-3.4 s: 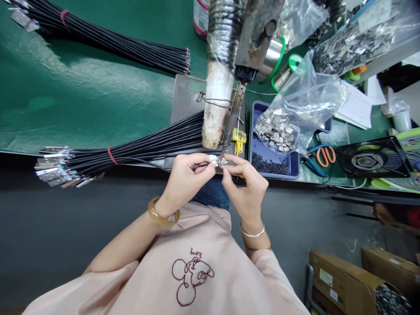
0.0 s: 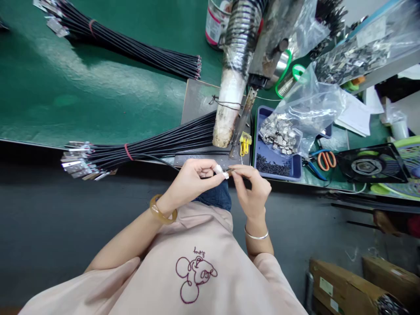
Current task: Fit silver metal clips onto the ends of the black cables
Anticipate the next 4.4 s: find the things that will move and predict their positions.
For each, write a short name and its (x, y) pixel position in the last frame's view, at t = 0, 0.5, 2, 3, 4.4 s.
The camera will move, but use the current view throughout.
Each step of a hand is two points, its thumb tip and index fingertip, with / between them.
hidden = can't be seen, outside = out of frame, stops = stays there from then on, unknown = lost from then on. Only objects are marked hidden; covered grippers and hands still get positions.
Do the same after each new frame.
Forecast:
left hand: (225, 175)/(220, 181) (221, 177)/(220, 181) (226, 172)/(222, 174) (227, 164)/(225, 168) (215, 170)/(217, 168)
right hand: (236, 174)/(233, 174) (226, 173)/(224, 176) (238, 165)/(232, 174) (233, 167)/(233, 171) (281, 149)/(283, 153)

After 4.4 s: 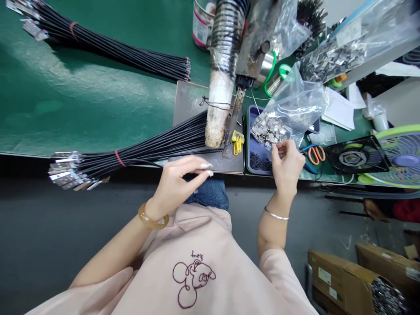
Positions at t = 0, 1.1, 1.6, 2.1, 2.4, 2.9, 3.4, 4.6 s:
silver metal clip: (275, 145) (235, 164) (223, 165) (228, 162) stops
left hand: (209, 170)/(211, 168) (222, 169)/(224, 169) (217, 169)/(215, 179) (221, 169)/(219, 174) (220, 164)/(220, 172) (219, 160)/(218, 168) (218, 160)/(219, 168) (217, 162)/(222, 166)
right hand: (273, 146)/(275, 150) (239, 170)/(241, 171) (225, 170)/(222, 172) (231, 170)/(230, 169) (228, 171)/(228, 173) (226, 169)/(225, 172) (224, 171)/(223, 177) (229, 170)/(228, 174)

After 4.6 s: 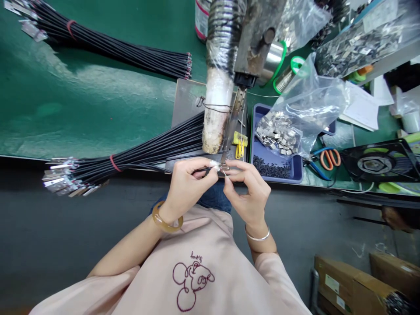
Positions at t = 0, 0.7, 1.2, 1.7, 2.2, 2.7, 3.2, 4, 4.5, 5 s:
black cable: (138, 168) (137, 168) (132, 169) (134, 169) (136, 168) (134, 170) (134, 169) (128, 171) (134, 168) (135, 167)
silver metal clip: (224, 167) (225, 169) (223, 172) (222, 167) (222, 170) (222, 178) (221, 179) (221, 190) (223, 167) (223, 172)
left hand: (215, 169)/(220, 173) (216, 171)/(219, 174) (218, 174)/(219, 176) (217, 169)/(219, 169) (218, 170)/(218, 172) (213, 183)/(212, 187) (213, 180)/(212, 185) (212, 191)/(210, 196) (214, 175)/(214, 179) (218, 176)/(213, 178)
right hand: (227, 177)/(226, 182) (228, 180)/(226, 183) (225, 176)/(227, 181) (226, 173)/(222, 177) (225, 177)/(223, 181) (225, 179)/(224, 181) (221, 180)/(223, 177) (261, 150)/(259, 153) (252, 160)/(256, 165) (226, 172)/(226, 171)

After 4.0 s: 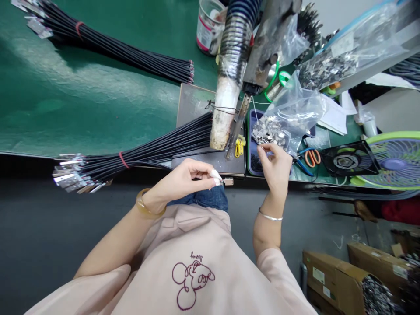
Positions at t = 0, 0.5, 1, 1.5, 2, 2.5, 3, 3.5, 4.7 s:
black cable: (144, 164) (145, 164) (147, 162) (146, 163) (146, 163) (146, 163) (151, 162) (153, 162) hidden
silver metal clip: (228, 182) (226, 164) (226, 168) (227, 169) (229, 166) (229, 164) (229, 164) (229, 165) hidden
left hand: (220, 182)/(218, 188) (219, 171)/(219, 174) (222, 172)/(218, 174) (221, 173)/(217, 176) (223, 171)/(223, 172) (223, 166)/(223, 171) (225, 164)/(224, 169) (225, 165)/(223, 172) (207, 155)/(208, 163)
right hand: (258, 148)/(256, 151) (252, 157)/(255, 161) (230, 168)/(229, 168) (231, 170)/(229, 170) (259, 171)/(252, 165) (232, 168)/(232, 171) (233, 166)/(234, 169) (233, 167)/(234, 171) (270, 150)/(274, 154)

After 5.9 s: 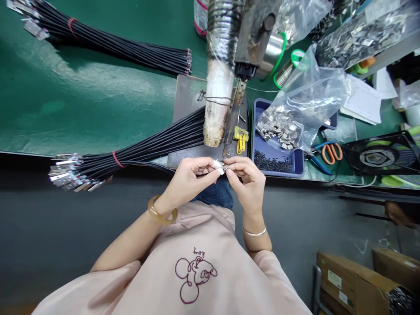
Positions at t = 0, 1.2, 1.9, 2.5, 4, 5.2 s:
silver metal clip: (225, 166) (231, 161) (228, 160) stops
left hand: (223, 172)/(221, 177) (217, 169)/(216, 173) (219, 165)/(219, 169) (219, 160)/(218, 169) stops
right hand: (227, 170)/(225, 172) (239, 173)/(235, 170) (229, 173)/(229, 173) (225, 170)/(224, 174) (228, 167)/(226, 171) (227, 165)/(224, 169)

